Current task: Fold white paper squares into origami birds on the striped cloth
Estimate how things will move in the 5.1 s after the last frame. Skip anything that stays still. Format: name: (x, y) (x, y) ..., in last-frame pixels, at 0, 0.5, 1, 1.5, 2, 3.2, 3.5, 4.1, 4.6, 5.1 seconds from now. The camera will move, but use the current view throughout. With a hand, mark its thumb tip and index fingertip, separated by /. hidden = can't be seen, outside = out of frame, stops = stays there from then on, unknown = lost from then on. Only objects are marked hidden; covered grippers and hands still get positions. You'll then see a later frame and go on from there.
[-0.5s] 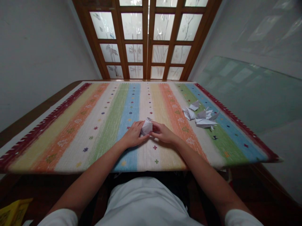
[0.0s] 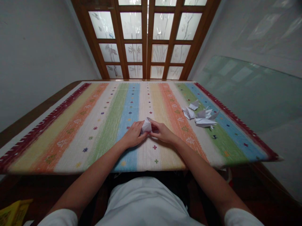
right hand: (148, 135)/(144, 125) (147, 139)/(146, 135) (149, 132)/(152, 127) (152, 126)/(152, 123) (154, 126)/(152, 124) (147, 133)/(148, 129) (151, 128)/(152, 124) (153, 125)/(154, 122) (154, 128)/(154, 127) (148, 134)/(146, 132)

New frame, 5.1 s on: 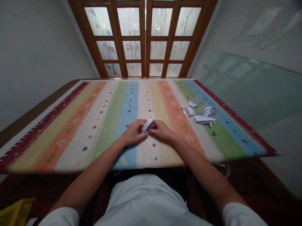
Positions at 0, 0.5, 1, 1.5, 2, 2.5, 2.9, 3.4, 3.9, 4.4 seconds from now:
partly folded white origami paper: (148, 125) (148, 125) (148, 124) (149, 125) (151, 126) (152, 127) (151, 130) (150, 131) (151, 130) (153, 132)
left hand: (146, 135)/(148, 122) (147, 133)/(148, 123) (147, 131)/(147, 123) (147, 133)/(148, 123) (147, 134)/(149, 125) (146, 135)/(149, 127) (143, 129)/(147, 123) (144, 128)/(147, 121) (147, 134)/(150, 126) (149, 135)/(151, 133)
right hand: (147, 132)/(145, 130) (148, 130)/(145, 129) (147, 131)/(148, 129) (147, 130)/(146, 127) (148, 133)/(149, 128) (154, 125)/(152, 119) (151, 125)/(152, 122) (151, 129)/(150, 128) (153, 130)/(150, 130) (151, 131)/(151, 127)

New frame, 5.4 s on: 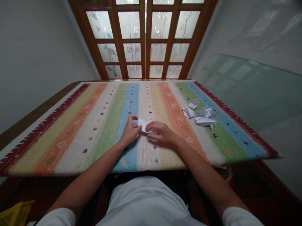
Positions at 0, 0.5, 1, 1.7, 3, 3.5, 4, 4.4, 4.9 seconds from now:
partly folded white origami paper: (145, 126) (149, 130) (152, 132) (151, 130) (149, 126) (148, 125) (148, 124) (148, 126) (152, 130)
left hand: (141, 126)/(138, 120) (144, 129)/(144, 135) (149, 140)/(151, 133) (149, 139)/(148, 126) (149, 133)/(148, 123) (149, 132)/(148, 124) (149, 131)/(149, 124) (148, 133)/(150, 124) (145, 133)/(150, 123)
right hand: (148, 134)/(147, 134) (152, 132)/(150, 130) (154, 133)/(152, 127) (156, 124)/(156, 125) (149, 132)/(150, 133) (150, 131)/(148, 129) (148, 131)/(148, 130) (148, 131)/(149, 130) (155, 125)/(153, 120)

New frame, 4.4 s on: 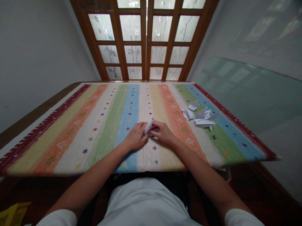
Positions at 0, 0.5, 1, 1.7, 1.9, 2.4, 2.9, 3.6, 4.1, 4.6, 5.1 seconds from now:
partly folded white origami paper: (149, 127) (152, 131) (151, 130) (152, 132) (152, 134) (152, 133) (152, 134) (155, 133) (153, 133) (149, 129) (148, 126)
left hand: (148, 134)/(150, 125) (145, 134)/(150, 124) (143, 131)/(148, 124) (145, 134)/(149, 122) (146, 135)/(151, 123) (146, 135)/(152, 124) (145, 134)/(151, 123) (149, 134)/(152, 129) (147, 137)/(149, 134) (147, 132)/(146, 122) (143, 130)/(147, 124)
right hand: (148, 132)/(149, 131) (155, 126)/(153, 121) (152, 127)/(152, 120) (155, 130)/(149, 125) (152, 130)/(148, 127) (152, 129)/(152, 127) (153, 131)/(147, 127) (154, 125)/(153, 127) (156, 135)/(154, 131) (153, 131)/(153, 124) (154, 127)/(150, 123)

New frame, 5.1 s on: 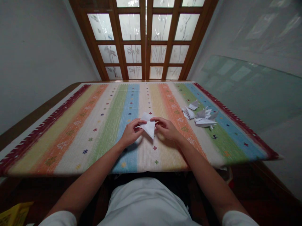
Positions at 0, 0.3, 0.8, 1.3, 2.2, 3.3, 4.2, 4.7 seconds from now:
left hand: (143, 129)/(147, 124) (145, 130)/(148, 125) (145, 125)/(140, 123) (149, 130)/(150, 121) (142, 123)/(144, 119) (143, 125)/(142, 125) (144, 133)/(149, 132) (146, 133)/(146, 135)
right hand: (154, 126)/(150, 123) (155, 124)/(152, 124) (151, 126)/(156, 122) (152, 125)/(152, 124) (151, 132)/(149, 126) (152, 126)/(151, 124) (153, 133)/(149, 132) (153, 132)/(151, 133)

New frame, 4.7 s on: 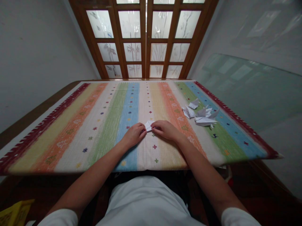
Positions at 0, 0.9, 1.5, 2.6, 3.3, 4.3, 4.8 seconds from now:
partly folded white origami paper: (149, 126) (150, 127) (150, 127) (149, 127) (149, 127) (151, 127) (154, 130)
left hand: (146, 132)/(146, 134) (146, 132)/(147, 134) (146, 131)/(146, 133) (144, 130)/(146, 131) (144, 130)/(146, 131) (147, 132)/(150, 133) (151, 138)/(151, 134)
right hand: (153, 130)/(151, 132) (155, 131)/(153, 132) (154, 127)/(153, 128) (153, 127)/(146, 121) (152, 126)/(149, 127) (153, 127)/(150, 127) (154, 130)/(153, 129)

